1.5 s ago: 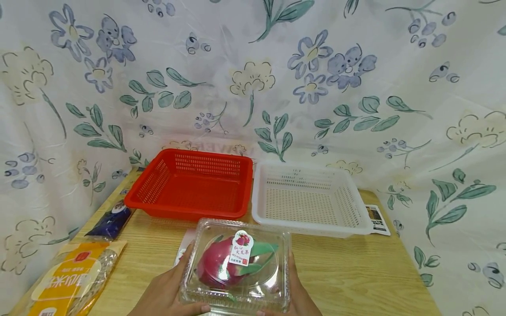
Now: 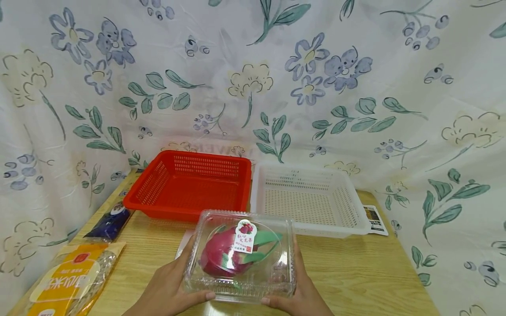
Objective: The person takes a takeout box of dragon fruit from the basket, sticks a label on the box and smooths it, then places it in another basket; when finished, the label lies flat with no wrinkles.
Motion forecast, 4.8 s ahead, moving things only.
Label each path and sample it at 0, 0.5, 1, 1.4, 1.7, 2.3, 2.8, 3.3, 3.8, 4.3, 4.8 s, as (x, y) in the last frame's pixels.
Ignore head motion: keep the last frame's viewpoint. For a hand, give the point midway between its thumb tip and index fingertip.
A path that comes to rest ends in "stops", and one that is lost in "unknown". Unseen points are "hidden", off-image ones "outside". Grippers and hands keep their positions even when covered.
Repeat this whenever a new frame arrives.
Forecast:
clear plastic takeout box of dragon fruit: (241, 255) (244, 251) (247, 247) (249, 244) (251, 242) (254, 238) (258, 233) (259, 230) (263, 226) (265, 222) (268, 217)
left hand: (202, 258) (203, 256) (207, 251) (210, 248) (212, 245) (216, 241) (220, 236) (221, 233) (225, 228) (227, 222) (231, 218)
right hand: (274, 263) (276, 258) (280, 253) (282, 252) (283, 250) (286, 246) (290, 242) (291, 238) (294, 234) (296, 231) (299, 225)

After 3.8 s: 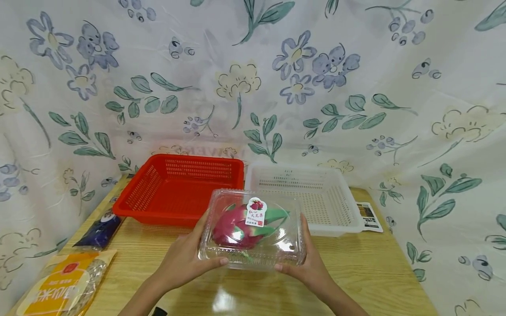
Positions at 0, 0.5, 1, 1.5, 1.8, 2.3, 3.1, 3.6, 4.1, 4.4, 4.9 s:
clear plastic takeout box of dragon fruit: (253, 229) (255, 225) (259, 219) (263, 215) (265, 212) (265, 210) (266, 207) (268, 205) (271, 202) (272, 201) (273, 198)
left hand: (215, 232) (217, 226) (221, 221) (226, 216) (228, 213) (228, 211) (229, 207) (233, 204) (235, 202) (236, 199) (238, 197)
right hand: (285, 236) (287, 232) (290, 227) (293, 221) (295, 219) (295, 217) (295, 213) (298, 211) (300, 209) (301, 207) (301, 205)

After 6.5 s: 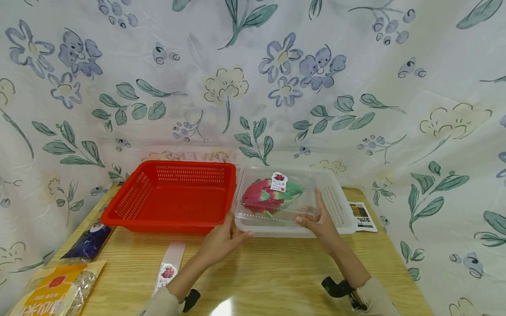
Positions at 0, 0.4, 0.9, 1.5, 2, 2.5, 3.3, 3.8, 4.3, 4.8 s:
right hand: (303, 202) (305, 200) (307, 198) (305, 194) (303, 193) (302, 191) (302, 192) (301, 193) stops

